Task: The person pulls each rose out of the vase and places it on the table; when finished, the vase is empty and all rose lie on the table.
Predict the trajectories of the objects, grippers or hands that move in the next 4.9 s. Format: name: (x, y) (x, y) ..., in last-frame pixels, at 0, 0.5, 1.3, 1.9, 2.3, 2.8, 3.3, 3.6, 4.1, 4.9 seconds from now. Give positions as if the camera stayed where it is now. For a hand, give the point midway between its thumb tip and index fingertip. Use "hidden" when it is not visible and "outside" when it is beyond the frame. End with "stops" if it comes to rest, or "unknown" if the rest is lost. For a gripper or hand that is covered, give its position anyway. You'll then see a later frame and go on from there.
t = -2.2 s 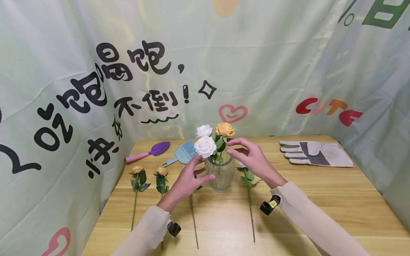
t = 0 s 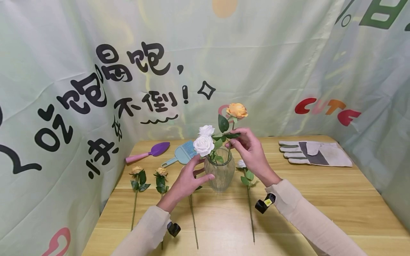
orange rose: (237, 111) (241, 111) (300, 81) (292, 113) (276, 140) (267, 156) (271, 160) stops
right hand: (235, 136) (234, 139) (271, 111) (287, 143) (282, 168) (277, 181) (278, 185) (280, 186) (282, 175) (239, 140)

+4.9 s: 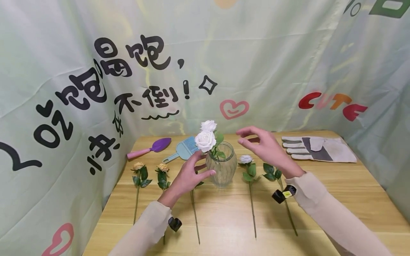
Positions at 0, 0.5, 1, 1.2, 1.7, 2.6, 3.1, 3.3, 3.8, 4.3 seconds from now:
white rose: (208, 126) (208, 126) (212, 123) (216, 119) (225, 107) (235, 100) (275, 74) (305, 66) (319, 100) (321, 138)
right hand: (241, 137) (218, 145) (218, 143) (220, 139) (225, 129) (229, 126) (255, 103) (277, 95) (307, 124) (321, 161)

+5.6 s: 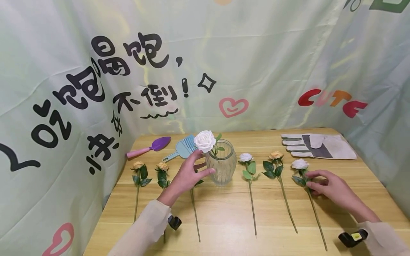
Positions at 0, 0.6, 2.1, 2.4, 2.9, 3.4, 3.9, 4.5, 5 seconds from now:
white rose: (205, 141) (205, 141) (216, 149) (213, 145) (217, 121) (218, 117) (224, 111) (223, 102) (229, 97)
right hand: (311, 180) (295, 142) (221, 153) (221, 151) (218, 144) (221, 141) (221, 137) (225, 134) (228, 127)

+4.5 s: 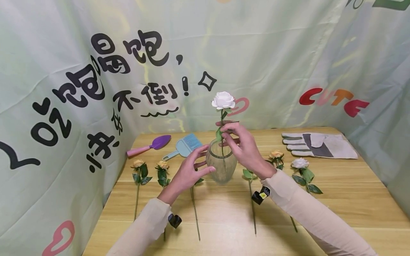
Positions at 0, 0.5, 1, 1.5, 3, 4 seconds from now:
white rose: (224, 101) (229, 96) (310, 53) (347, 74) (328, 165) (327, 164)
right hand: (225, 133) (228, 126) (278, 91) (330, 111) (335, 188) unknown

